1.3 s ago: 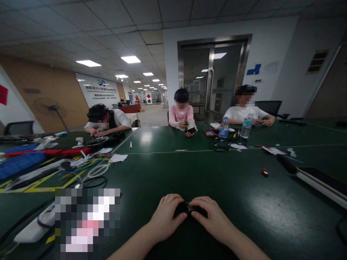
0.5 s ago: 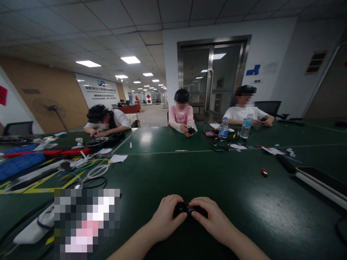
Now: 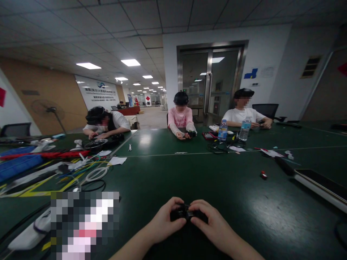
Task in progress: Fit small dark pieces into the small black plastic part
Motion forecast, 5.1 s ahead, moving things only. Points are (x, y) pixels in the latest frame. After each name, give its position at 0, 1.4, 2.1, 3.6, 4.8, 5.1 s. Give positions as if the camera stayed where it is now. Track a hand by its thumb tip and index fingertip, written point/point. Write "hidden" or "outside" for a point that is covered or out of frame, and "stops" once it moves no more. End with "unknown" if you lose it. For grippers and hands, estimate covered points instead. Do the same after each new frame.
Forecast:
small dark piece: (190, 214) (191, 213) (206, 190) (213, 185) (189, 213) (190, 211)
right hand: (193, 219)/(188, 213) (194, 218)/(189, 213) (209, 192)/(206, 186) (217, 186)/(214, 184) (193, 221)/(186, 210) (196, 219)/(188, 207)

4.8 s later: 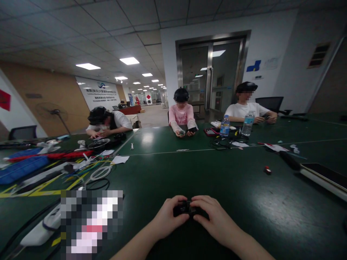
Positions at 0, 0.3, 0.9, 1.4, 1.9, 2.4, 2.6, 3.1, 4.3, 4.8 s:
left hand: (186, 217)/(187, 200) (187, 216)/(188, 200) (186, 217)/(191, 203) (187, 216)/(193, 205) (186, 216)/(193, 207) (186, 216)/(189, 201) (185, 216)/(188, 201) (184, 215)/(187, 202) (187, 215)/(185, 195) (187, 216)/(188, 207)
right hand: (196, 217)/(189, 206) (199, 215)/(191, 204) (201, 214)/(192, 210) (201, 214)/(193, 210) (200, 214)/(194, 210) (201, 214)/(194, 210) (201, 213)/(194, 207) (200, 214)/(193, 206) (198, 210)/(192, 198) (197, 214)/(191, 206)

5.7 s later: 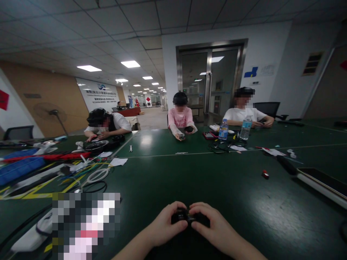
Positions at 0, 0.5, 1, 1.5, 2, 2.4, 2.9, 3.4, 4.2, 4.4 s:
small dark piece: (191, 218) (191, 218) (191, 218) (198, 201) (208, 192) (213, 189) (213, 189) (202, 195) (191, 216) (191, 217)
right hand: (194, 225)/(189, 216) (194, 225)/(189, 218) (193, 224)/(188, 218) (199, 205)/(197, 201) (210, 193)/(207, 189) (216, 190)/(213, 185) (216, 189)/(212, 185) (204, 198)/(202, 190) (193, 220)/(188, 214) (193, 223)/(189, 216)

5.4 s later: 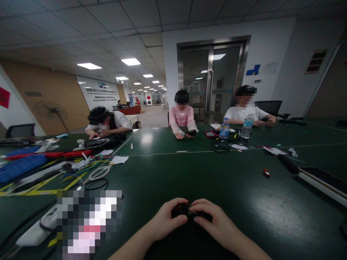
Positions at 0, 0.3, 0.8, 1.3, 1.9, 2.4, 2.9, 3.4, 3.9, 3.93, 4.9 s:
left hand: (188, 219)/(188, 203) (187, 218)/(188, 203) (185, 218)/(187, 206) (185, 217)/(186, 216) (185, 215)/(186, 215) (185, 216)/(186, 208) (185, 216)/(187, 216) (185, 217)/(187, 217) (186, 217)/(187, 217) (186, 217)/(187, 216) (185, 219)/(187, 203)
right hand: (196, 219)/(188, 212) (196, 219)/(189, 210) (199, 218)/(193, 202) (199, 218)/(193, 203) (198, 216)/(191, 208) (198, 216)/(193, 209) (198, 216)/(192, 208) (199, 217)/(193, 208) (197, 217)/(192, 206) stops

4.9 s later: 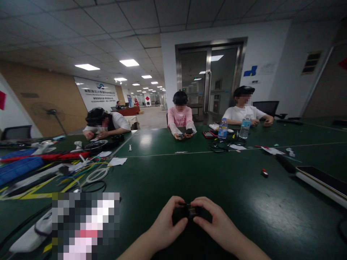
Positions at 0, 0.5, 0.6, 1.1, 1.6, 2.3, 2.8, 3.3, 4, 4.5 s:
small dark piece: (192, 212) (192, 211) (191, 210) (192, 212) (193, 213) (193, 211) (191, 213) (191, 215) (207, 191) (215, 185)
left hand: (184, 221)/(186, 204) (188, 222)/(188, 206) (187, 221)/(187, 206) (187, 222)/(188, 204) (186, 222)/(187, 211) (186, 221)/(185, 199) (188, 224)/(188, 205) (186, 224)/(188, 206) (186, 222)/(187, 205) (186, 222)/(186, 204)
right hand: (197, 218)/(190, 206) (196, 219)/(190, 206) (195, 218)/(191, 202) (195, 218)/(189, 208) (195, 219)/(189, 212) (195, 217)/(190, 209) (194, 220)/(189, 212) (194, 222)/(189, 214) (209, 194)/(206, 184) (219, 186)/(216, 181)

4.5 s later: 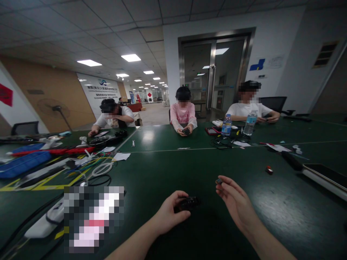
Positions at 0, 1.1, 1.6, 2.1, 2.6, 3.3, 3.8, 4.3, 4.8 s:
small black plastic part: (187, 203) (188, 202) (189, 203) (187, 203) (186, 205) (188, 205) (190, 199) (193, 197) (193, 198)
small dark piece: (219, 181) (218, 181) (202, 193) (196, 204) (195, 207) (196, 206) (195, 199) stops
left hand: (189, 216)/(189, 198) (189, 215)/(189, 196) (190, 218)/(191, 197) (190, 216)/(191, 198) (190, 216)/(191, 199) (191, 212)/(191, 199) (191, 207)/(192, 196) (194, 203)/(192, 191) (194, 205)/(192, 192)
right hand: (222, 182)/(219, 177) (221, 183)/(220, 176) (204, 197)/(202, 190) (197, 208)/(192, 202) (198, 215)/(191, 202) (199, 212)/(193, 199) (200, 207)/(195, 193) (201, 201)/(198, 191) (202, 204)/(197, 197)

